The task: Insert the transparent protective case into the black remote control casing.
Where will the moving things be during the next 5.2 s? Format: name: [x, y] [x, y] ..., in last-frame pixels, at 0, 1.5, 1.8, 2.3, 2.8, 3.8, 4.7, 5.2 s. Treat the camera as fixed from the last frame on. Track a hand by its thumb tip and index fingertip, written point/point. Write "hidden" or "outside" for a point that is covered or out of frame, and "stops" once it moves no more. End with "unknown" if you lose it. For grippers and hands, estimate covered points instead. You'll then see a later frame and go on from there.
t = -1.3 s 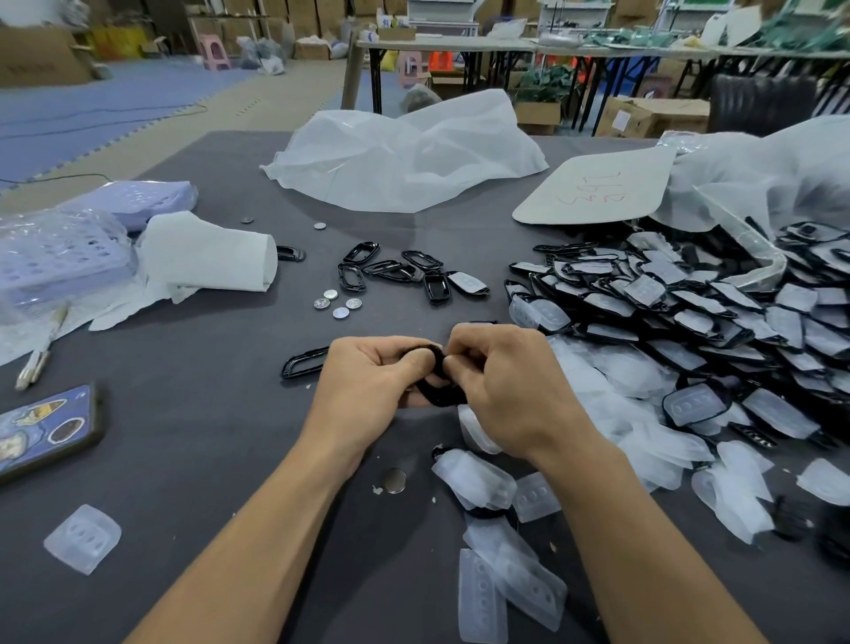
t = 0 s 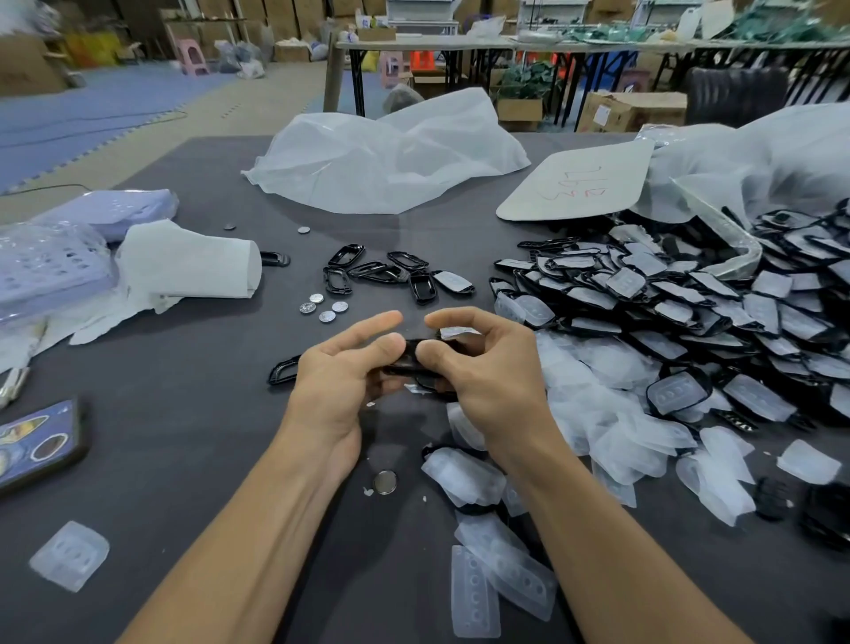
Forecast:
black remote control casing: [417, 356] [394, 340] [396, 343] [406, 346] [414, 348] [429, 366] [438, 360] [437, 362]
transparent protective case: hidden hidden [485, 425] [453, 351] [478, 376] [449, 379] [440, 360] [437, 362]
left hand: [403, 340]/[404, 319] [376, 344]/[391, 332] [380, 345]/[394, 332] [392, 347]/[403, 333] [398, 350]/[415, 338] [417, 363]/[435, 354] [428, 370]/[435, 344] [423, 362]/[430, 350]
right hand: [415, 349]/[421, 329] [475, 434]/[461, 419] [471, 406]/[457, 413] [471, 341]/[469, 336] [479, 366]/[470, 345] [444, 369]/[441, 366] [445, 355]/[442, 354] [451, 363]/[444, 358]

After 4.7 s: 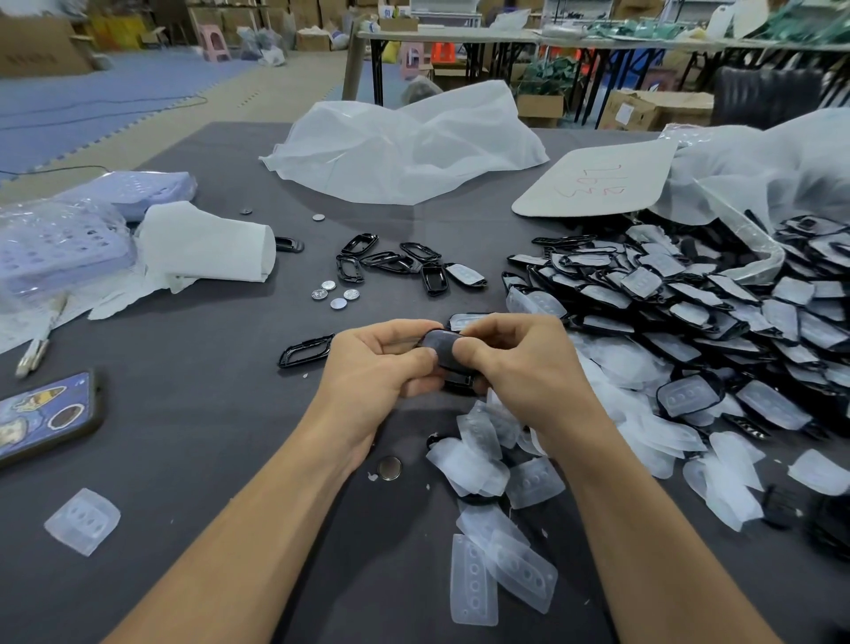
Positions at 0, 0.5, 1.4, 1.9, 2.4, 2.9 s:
left hand: [435, 360]/[443, 334] [431, 352]/[438, 340] [431, 332]/[440, 334] [411, 311]/[430, 335] [425, 347]/[430, 327] [430, 361]/[433, 330]
right hand: [454, 346]/[451, 345] [459, 355]/[452, 349] [451, 338]/[447, 350] [465, 344]/[461, 329] [455, 354]/[452, 331] [447, 372]/[428, 322]

